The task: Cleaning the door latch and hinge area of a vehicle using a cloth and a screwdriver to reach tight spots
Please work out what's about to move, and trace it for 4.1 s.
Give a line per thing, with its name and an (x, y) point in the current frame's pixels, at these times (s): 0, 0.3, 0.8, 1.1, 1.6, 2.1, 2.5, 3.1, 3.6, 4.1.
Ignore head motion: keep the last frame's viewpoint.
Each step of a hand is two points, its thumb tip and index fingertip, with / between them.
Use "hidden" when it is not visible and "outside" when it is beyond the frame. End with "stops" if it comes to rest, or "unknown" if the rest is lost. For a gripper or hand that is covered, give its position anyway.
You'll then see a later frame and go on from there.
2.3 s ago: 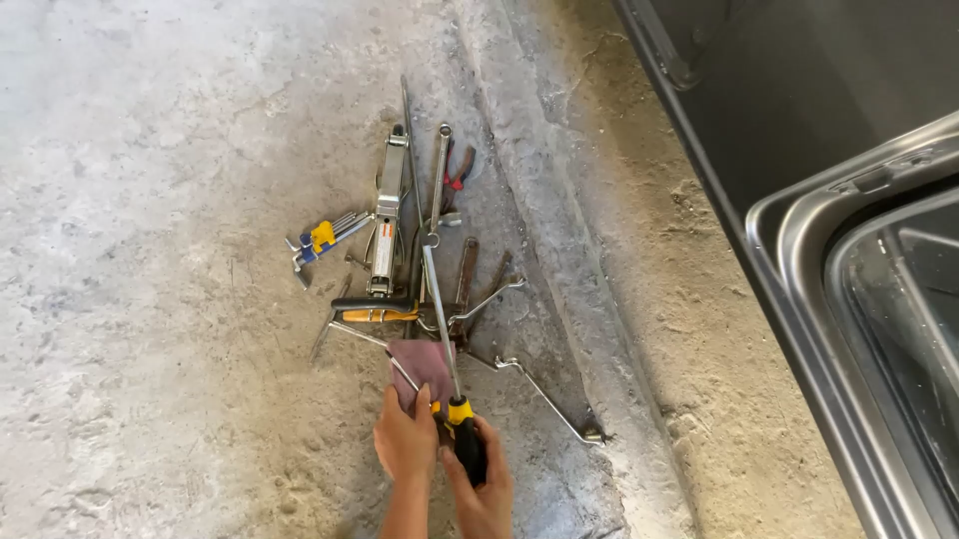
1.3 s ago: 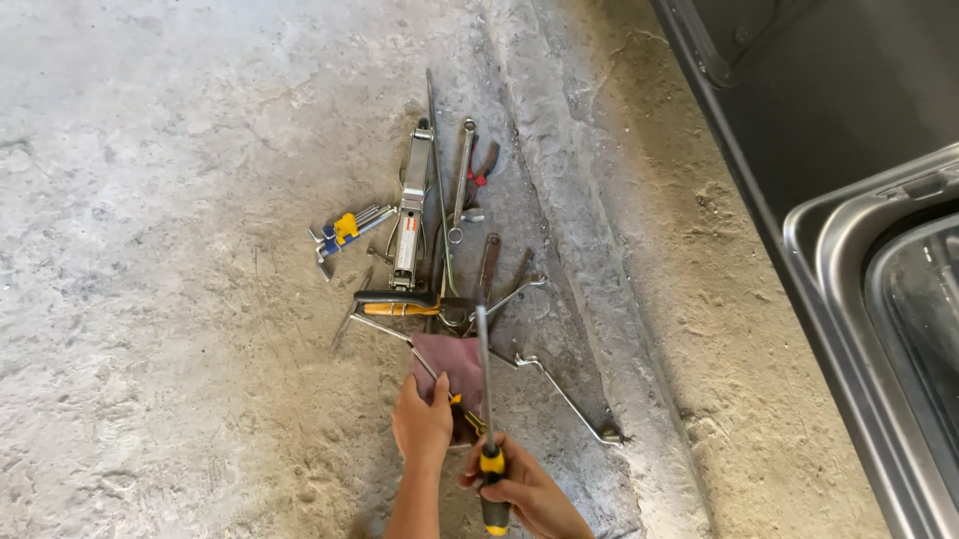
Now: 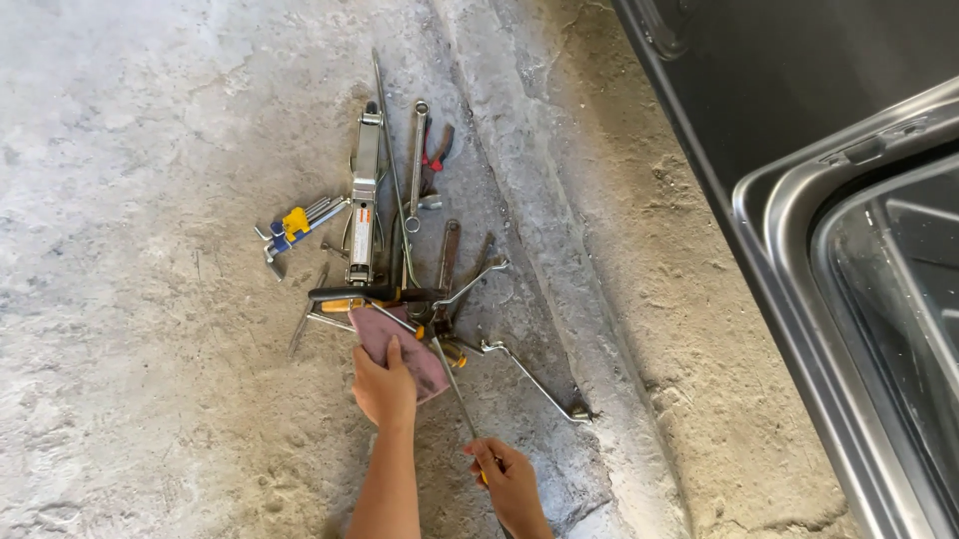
purple cleaning cloth: (402, 350) (399, 335) (422, 333) (428, 334) (437, 328) (425, 327) (430, 323) (418, 339) (391, 359) (425, 364)
long screwdriver with black and yellow handle: (474, 434) (473, 436) (471, 432) (466, 438) (469, 446) (463, 449) (462, 443) (457, 439) (447, 456) (466, 453)
left hand: (390, 339)/(381, 356) (388, 340)/(392, 325) (419, 322)/(424, 329) (414, 326)/(424, 334) (409, 320)/(428, 321) (407, 319)/(415, 319) (404, 321)/(418, 319) (409, 329)/(417, 332) (377, 350)/(396, 356) (414, 341)/(427, 355)
right hand: (476, 445)/(464, 456) (468, 447)/(462, 452) (468, 441)/(469, 446) (465, 443)/(452, 455) (475, 444)/(452, 474) (468, 444)/(448, 472) (467, 443)/(446, 472) (457, 447)/(445, 461) (445, 459)/(440, 476) (467, 454)/(464, 484)

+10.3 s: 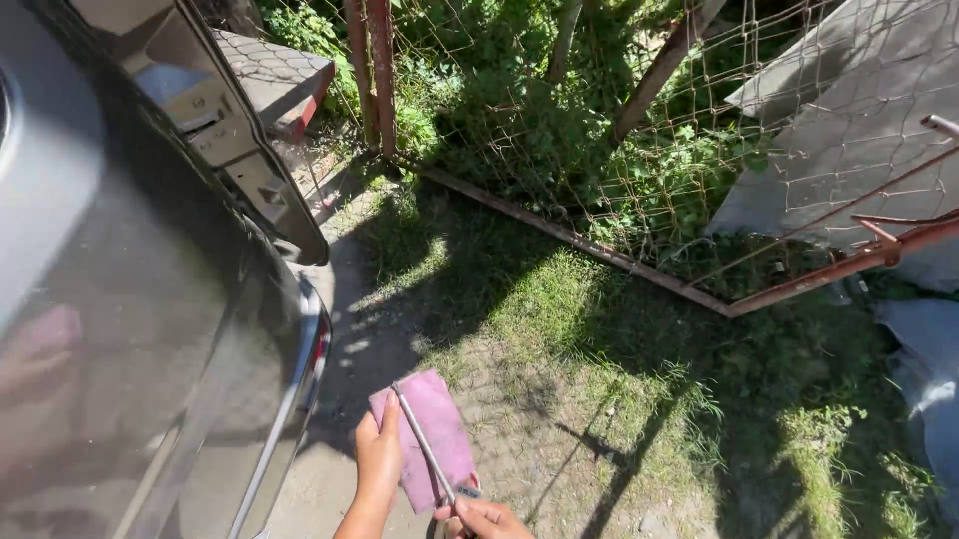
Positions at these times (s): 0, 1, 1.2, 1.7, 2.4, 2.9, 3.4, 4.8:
purple cleaning cloth: (427, 439) (345, 117) (321, 108) (251, 61) (134, 66) (57, 30) outside outside
long screwdriver with black and yellow handle: hidden (378, 115) (343, 99) (292, 63) (165, 35) (109, 23) (50, 34) outside
left hand: (389, 409)/(402, 429) (310, 97)/(327, 110) (274, 91)/(285, 103) (206, 54)/(220, 66) (85, 53)/(104, 72) (3, 13)/(19, 23) outside outside

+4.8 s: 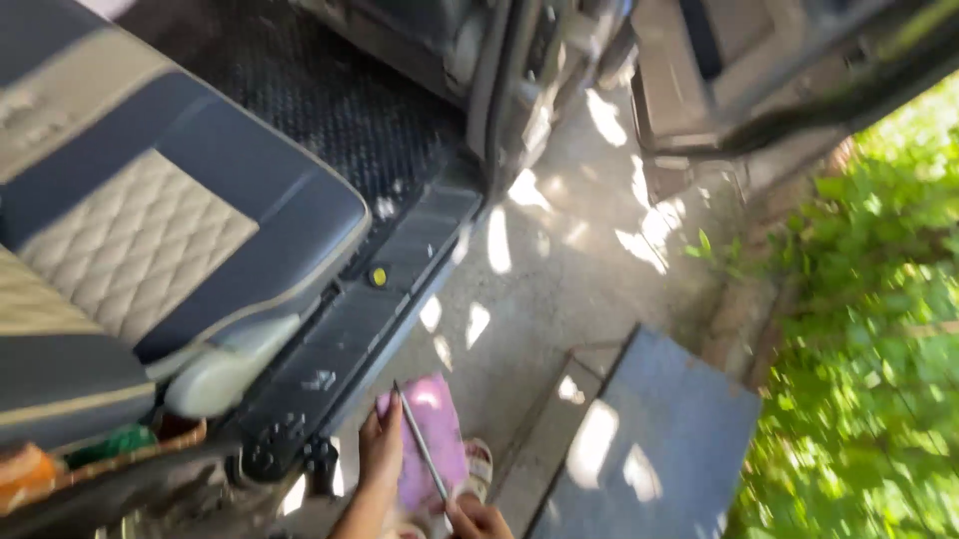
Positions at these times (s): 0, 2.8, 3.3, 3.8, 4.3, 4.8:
purple cleaning cloth: (424, 440) (338, 376) (330, 392) stops
long screwdriver with black and yellow handle: (444, 493) hidden hidden (337, 396) (322, 400) (313, 390)
left hand: (394, 398)/(405, 411) (328, 396)/(309, 427) (323, 444)/(311, 431) (308, 477)/(294, 465) (294, 489)/(274, 479) (294, 488)/(274, 477)

